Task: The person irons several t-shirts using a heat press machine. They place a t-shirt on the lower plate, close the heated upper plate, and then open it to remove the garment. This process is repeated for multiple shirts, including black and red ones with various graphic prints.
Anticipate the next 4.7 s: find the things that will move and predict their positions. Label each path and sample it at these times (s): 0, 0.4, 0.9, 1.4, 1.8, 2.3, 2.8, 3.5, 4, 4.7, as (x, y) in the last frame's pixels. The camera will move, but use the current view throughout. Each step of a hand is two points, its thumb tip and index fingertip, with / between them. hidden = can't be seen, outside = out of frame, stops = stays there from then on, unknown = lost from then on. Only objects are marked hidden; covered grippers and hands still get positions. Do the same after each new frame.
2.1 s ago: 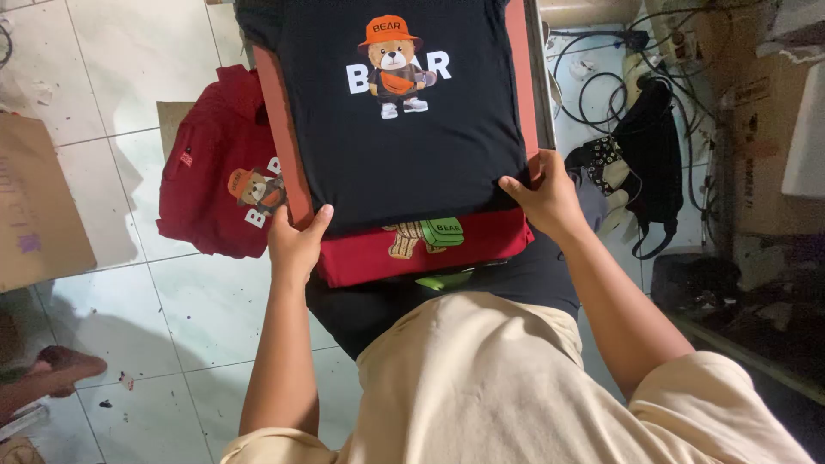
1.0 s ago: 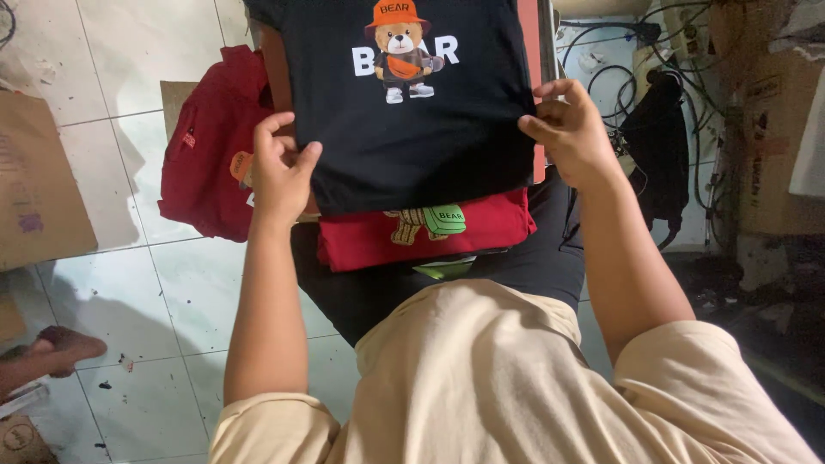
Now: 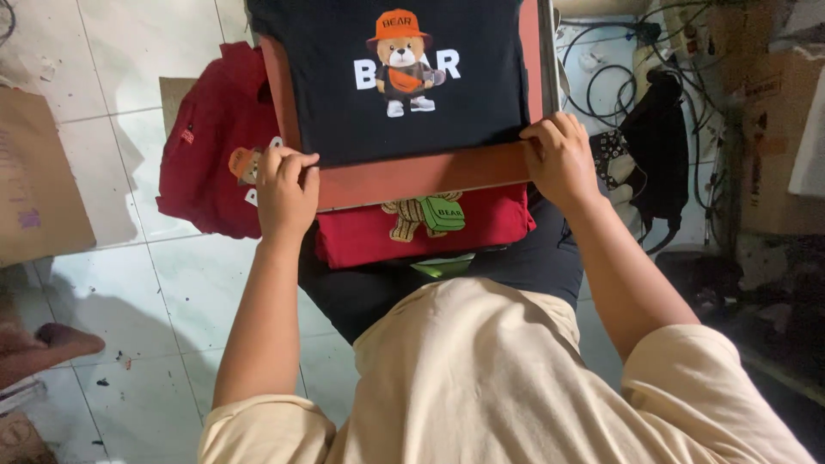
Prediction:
black t-shirt with bear print: (405, 67) (405, 77) (408, 75) (401, 44) (411, 74) (410, 85) (412, 83) (410, 82) (414, 112) (409, 118)
left hand: (314, 167)/(314, 161) (311, 156)/(305, 140) (314, 115)/(300, 108) (289, 82)/(272, 66) (309, 152)/(315, 149) (318, 129)/(325, 121) (330, 108)/(329, 97) (323, 108)/(314, 88) (314, 161)/(322, 143) (353, 147)/(338, 98)
right hand: (524, 147)/(528, 136) (534, 130)/(532, 112) (515, 95)/(522, 83) (539, 56)/(548, 44) (533, 133)/(534, 125) (539, 103)/(530, 92) (510, 92)/(510, 82) (515, 87)/(521, 67) (523, 148)/(522, 128) (477, 141)/(481, 88)

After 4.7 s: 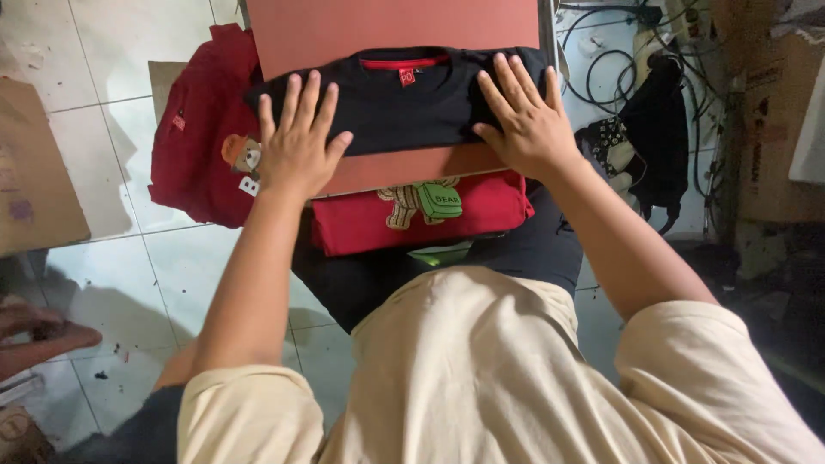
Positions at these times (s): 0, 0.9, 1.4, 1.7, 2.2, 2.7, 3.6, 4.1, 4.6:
black t-shirt with bear print: (406, 106) (413, 160) (419, 205) (421, 203) (423, 203) (419, 213) stops
red t-shirt with orange-hat bear print: (209, 131) (209, 131) (209, 131) (209, 131) (209, 131) (209, 131) (243, 118) (184, 125) (384, 0)
left hand: (349, 134)/(333, 84) (338, 217)/(333, 220) (363, 251)/(350, 245) (380, 234)/(370, 202) (378, 234)/(366, 200) (306, 211)/(303, 210) (163, 204)/(163, 199) (29, 224)/outside unknown
right hand: (476, 127)/(480, 73) (508, 199)/(514, 194) (499, 242)/(508, 225) (474, 221)/(477, 188) (481, 222)/(483, 188) (432, 192)/(429, 186) (266, 137)/(247, 132) (262, 71)/(253, 61) (564, 37)/(548, 18)

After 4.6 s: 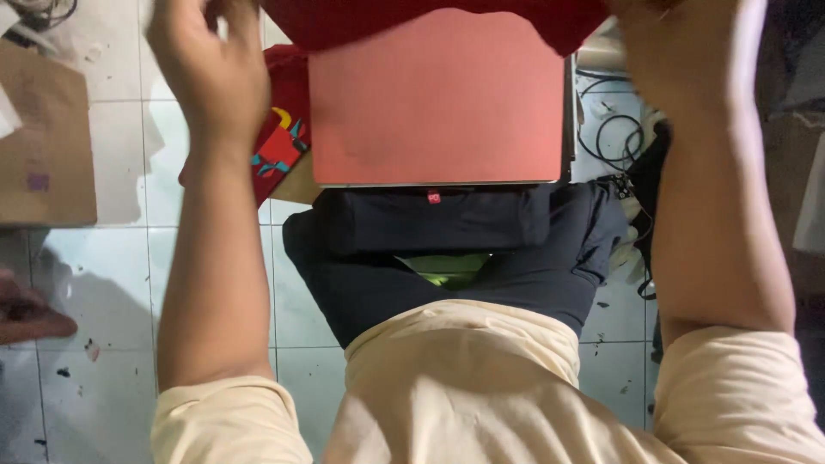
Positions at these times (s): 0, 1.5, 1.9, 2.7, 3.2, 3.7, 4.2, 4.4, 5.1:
red t-shirt with orange-hat bear print: (432, 10) (438, 91) (461, 74) (441, 19) (443, 59) (445, 76) (445, 69) stops
right hand: (599, 34)/(586, 12) (521, 146)/(530, 144) (598, 91)/(625, 20) (532, 83)/(535, 81) (531, 127)/(541, 130) (534, 143)/(547, 143) (497, 141)/(512, 114) (458, 154)/(469, 112) (533, 197)/(547, 146)

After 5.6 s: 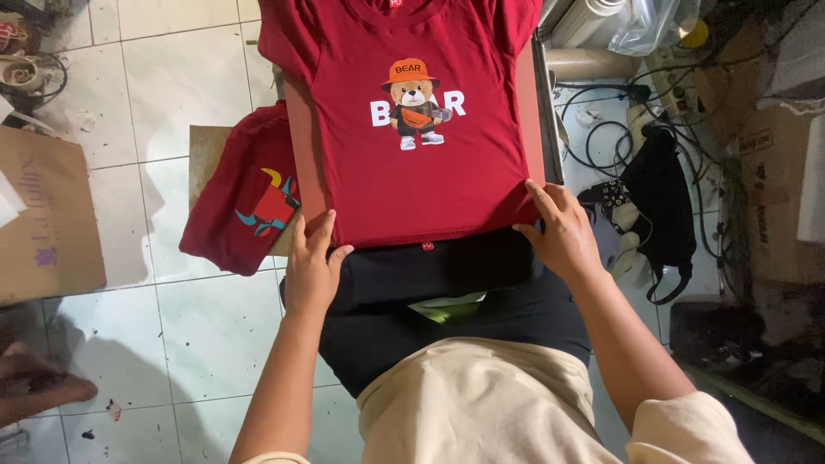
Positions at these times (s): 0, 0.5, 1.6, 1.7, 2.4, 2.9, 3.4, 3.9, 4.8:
red t-shirt with orange-hat bear print: (419, 119) (417, 114) (407, 46) (404, 43) (401, 39) (408, 36) (409, 58) hidden hidden
salmon-pink lower plate of the heat press: (418, 116) (416, 117) (405, 48) (402, 47) (405, 39) stops
left hand: (352, 246)/(332, 210) (350, 247)/(332, 212) (336, 168)/(318, 131) (335, 164)/(316, 127) (387, 164)/(378, 128) (407, 171)/(393, 135) (416, 162)/(393, 107) unknown
right hand: (519, 229)/(529, 180) (517, 225)/(531, 184) (506, 149)/(520, 103) (504, 145)/(520, 98) (441, 158)/(451, 110) (447, 165)/(452, 128) (455, 153)/(458, 118) unknown

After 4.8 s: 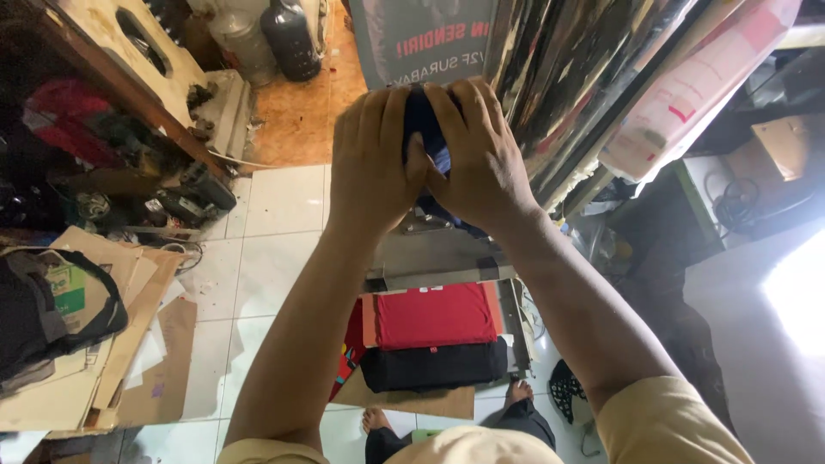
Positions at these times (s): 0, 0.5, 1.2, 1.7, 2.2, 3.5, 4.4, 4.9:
heat press upper plate with blue cloth-wrapped handle: (425, 142) (426, 143) (439, 295) (443, 319) (445, 319) (442, 318) (442, 314) (437, 311)
left hand: (416, 137)/(405, 92) (420, 142)/(407, 95) (433, 332)/(427, 312) (434, 360)/(434, 346) (433, 360)/(435, 346) (429, 352)/(433, 349) (434, 360)/(430, 350) (434, 357)/(432, 335)
right hand: (419, 135)/(426, 89) (416, 146)/(426, 88) (453, 331)/(453, 313) (454, 358)/(453, 349) (456, 351)/(453, 351) (453, 350)/(451, 351) (453, 351)/(452, 353) (452, 361)/(444, 335)

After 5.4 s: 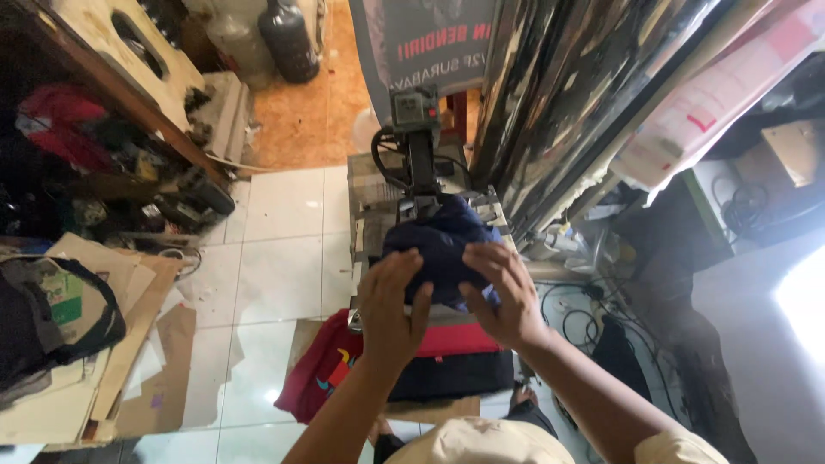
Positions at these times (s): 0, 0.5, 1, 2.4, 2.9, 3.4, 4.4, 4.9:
red t-shirt with orange-hat bear print: (451, 338) (451, 338) (451, 338) (437, 294) (438, 304) (438, 335) stops
salmon-pink lower plate of the heat press: (449, 338) (449, 338) (449, 338) (437, 295) (437, 304) (438, 338) stops
heat press upper plate with blue cloth-wrapped handle: (441, 255) (439, 164) (435, 158) hidden hidden hidden hidden hidden
left hand: (428, 287)/(421, 260) (409, 145)/(402, 115) (406, 137)/(389, 110) (379, 336)/(365, 327) (381, 351)/(370, 351) (384, 390)/(367, 388) (388, 362)/(383, 362) (385, 356)/(383, 353)
right hand: (462, 285)/(464, 260) (459, 140)/(463, 105) (461, 133)/(470, 95) (494, 325)/(501, 318) (497, 339)/(504, 341) (501, 380)/(512, 380) (497, 357)/(503, 357) (498, 347)/(502, 346)

